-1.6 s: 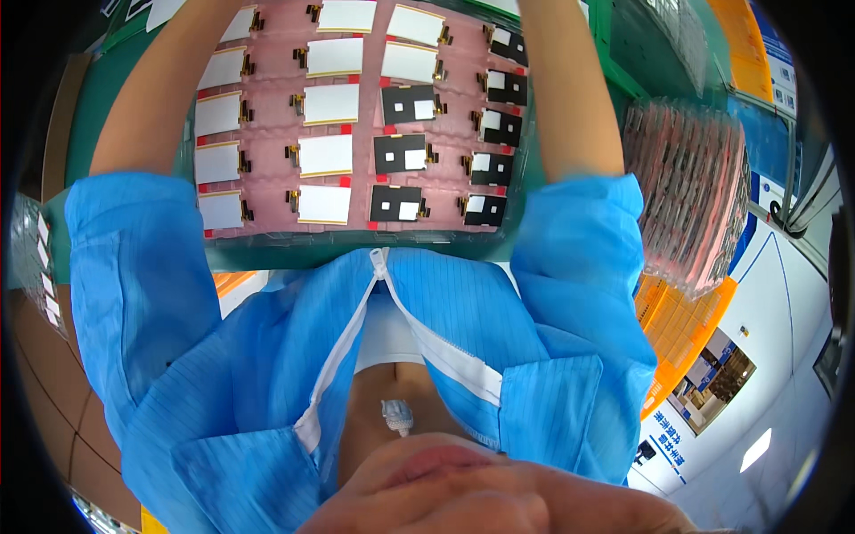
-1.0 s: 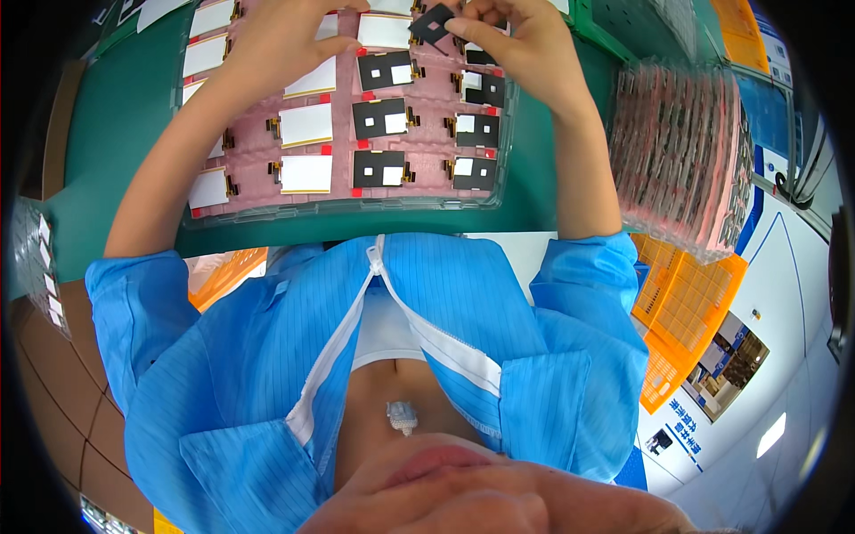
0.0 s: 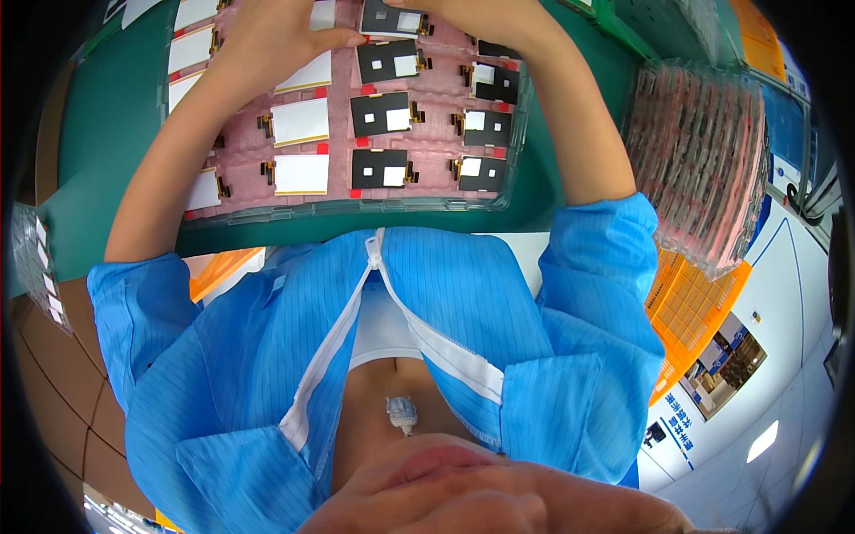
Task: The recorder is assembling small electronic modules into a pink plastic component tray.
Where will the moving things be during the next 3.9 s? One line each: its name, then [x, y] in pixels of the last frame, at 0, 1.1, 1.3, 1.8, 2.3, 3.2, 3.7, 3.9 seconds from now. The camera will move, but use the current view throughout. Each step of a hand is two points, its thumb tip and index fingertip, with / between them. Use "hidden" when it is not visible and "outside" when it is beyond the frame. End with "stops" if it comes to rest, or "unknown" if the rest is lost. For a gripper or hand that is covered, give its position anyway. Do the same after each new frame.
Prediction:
left hand: [347, 44]/[352, 4] [347, 46]/[352, 1] [345, 49]/[352, 5] [352, 35]/outside outside outside [363, 3]/outside outside
right hand: outside [389, 4]/[397, 1] [383, 12]/[397, 9] [388, 22]/[408, 9] outside outside outside outside

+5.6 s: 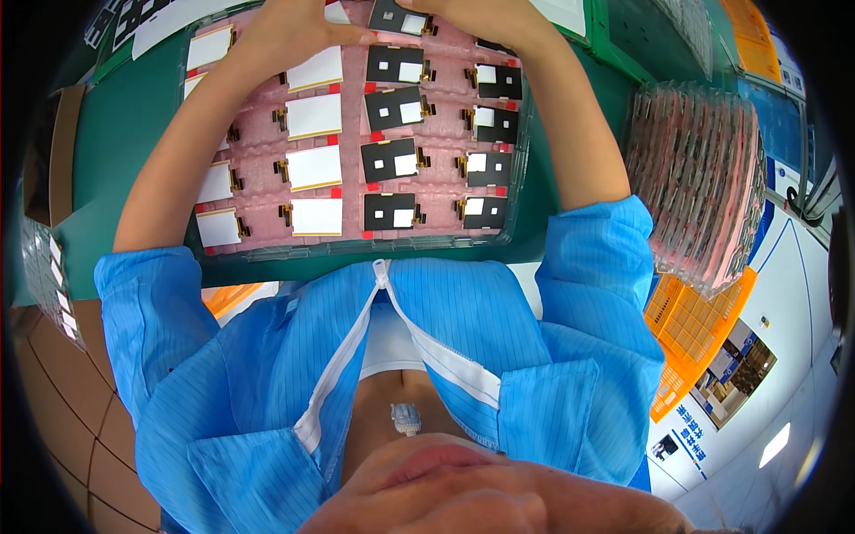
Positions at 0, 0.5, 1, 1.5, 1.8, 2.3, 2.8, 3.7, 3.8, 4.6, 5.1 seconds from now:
black die-cut adhesive film: hidden hidden hidden hidden outside outside outside [336, 199] [331, 198] stops
left hand: [379, 49]/[383, 2] [369, 44]/[367, 3] [366, 44]/[368, 5] [358, 7]/outside outside outside outside [299, 214]/[297, 175] [299, 216]/[298, 175] [302, 249]/[269, 221] [302, 248]/[270, 220]
right hand: [398, 3]/[405, 7] [398, 3]/[405, 3] [399, 11]/[411, 5] outside outside outside outside [348, 189]/[348, 181] [343, 190]/[346, 183] stops

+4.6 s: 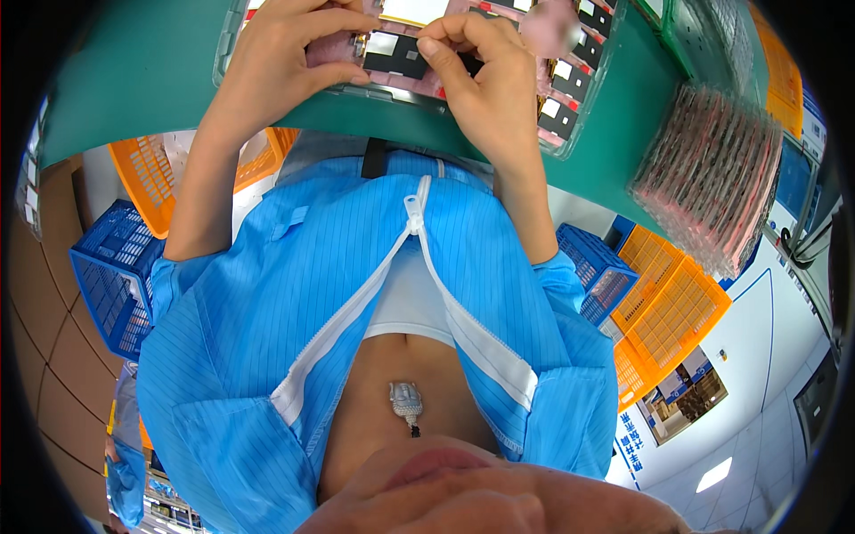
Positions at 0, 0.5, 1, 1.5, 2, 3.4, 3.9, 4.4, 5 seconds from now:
left hand: [360, 89]/[350, 33] [360, 89]/[350, 34] [359, 91]/[351, 34] [361, 71]/[353, 25] [355, 96]/[349, 35] [362, 79]/[365, 28] [358, 77]/[363, 26] [354, 77]/[359, 27] [360, 72]/[367, 26]
right hand: [424, 44]/[428, 39] [417, 48]/[425, 39] [413, 51]/[418, 45] [412, 53]/[417, 42] [432, 46]/[438, 36] [414, 50]/[423, 43] [413, 52]/[419, 43] [411, 54]/[416, 45] [425, 32]/[438, 23]

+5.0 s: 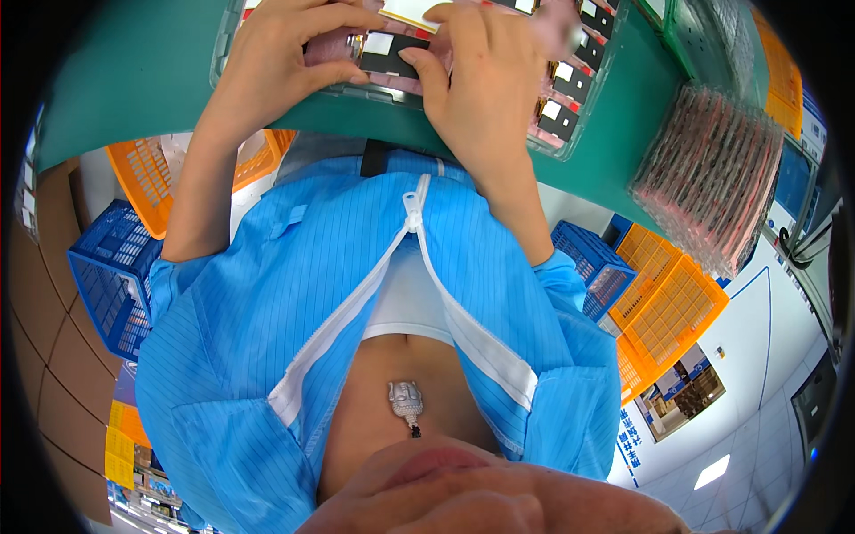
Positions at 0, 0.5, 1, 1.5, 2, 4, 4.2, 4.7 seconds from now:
black die-cut adhesive film: hidden hidden hidden hidden outside [424, 6] [425, 6] [431, 6]
left hand: [364, 72]/[372, 25] [343, 51]/outside unknown
right hand: [432, 33]/[444, 23] outside unknown

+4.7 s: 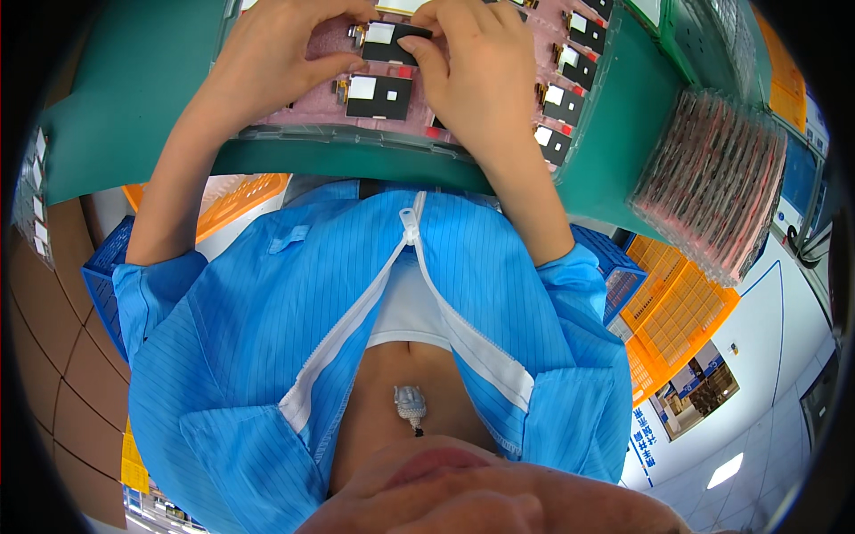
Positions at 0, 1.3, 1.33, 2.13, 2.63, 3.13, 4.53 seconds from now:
black die-cut adhesive film: hidden hidden hidden outside [452, 3] outside outside

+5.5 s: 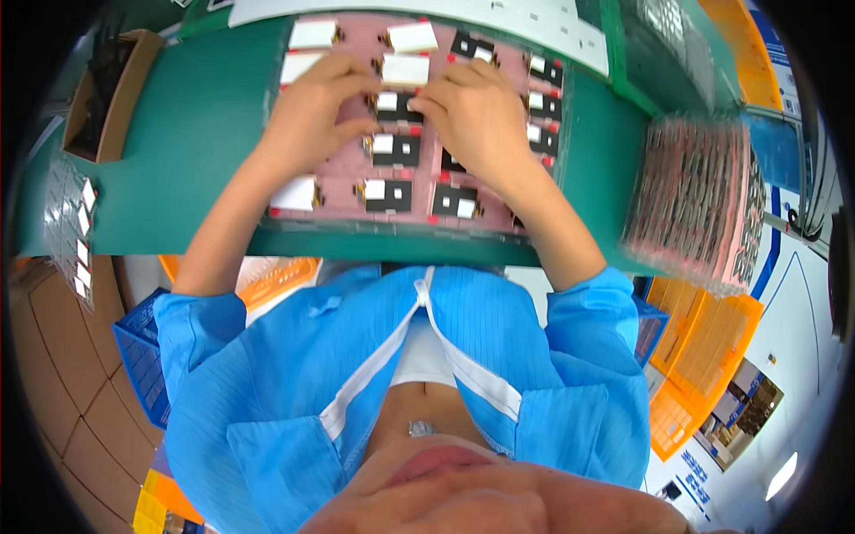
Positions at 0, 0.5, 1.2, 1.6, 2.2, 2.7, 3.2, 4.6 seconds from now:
black die-cut adhesive film: hidden outside outside outside [433, 73] [412, 68] [404, 70] [412, 72]
left hand: [364, 122]/[375, 86] outside outside outside [366, 76]/[380, 50] [369, 86]/[377, 55] [373, 95]/[376, 54] [341, 47]/[357, 19]
right hand: [420, 102]/[427, 94] outside outside outside [447, 67]/[453, 53] [433, 57]/[436, 56] [427, 58]/[431, 56] [424, 22]/[431, 20]

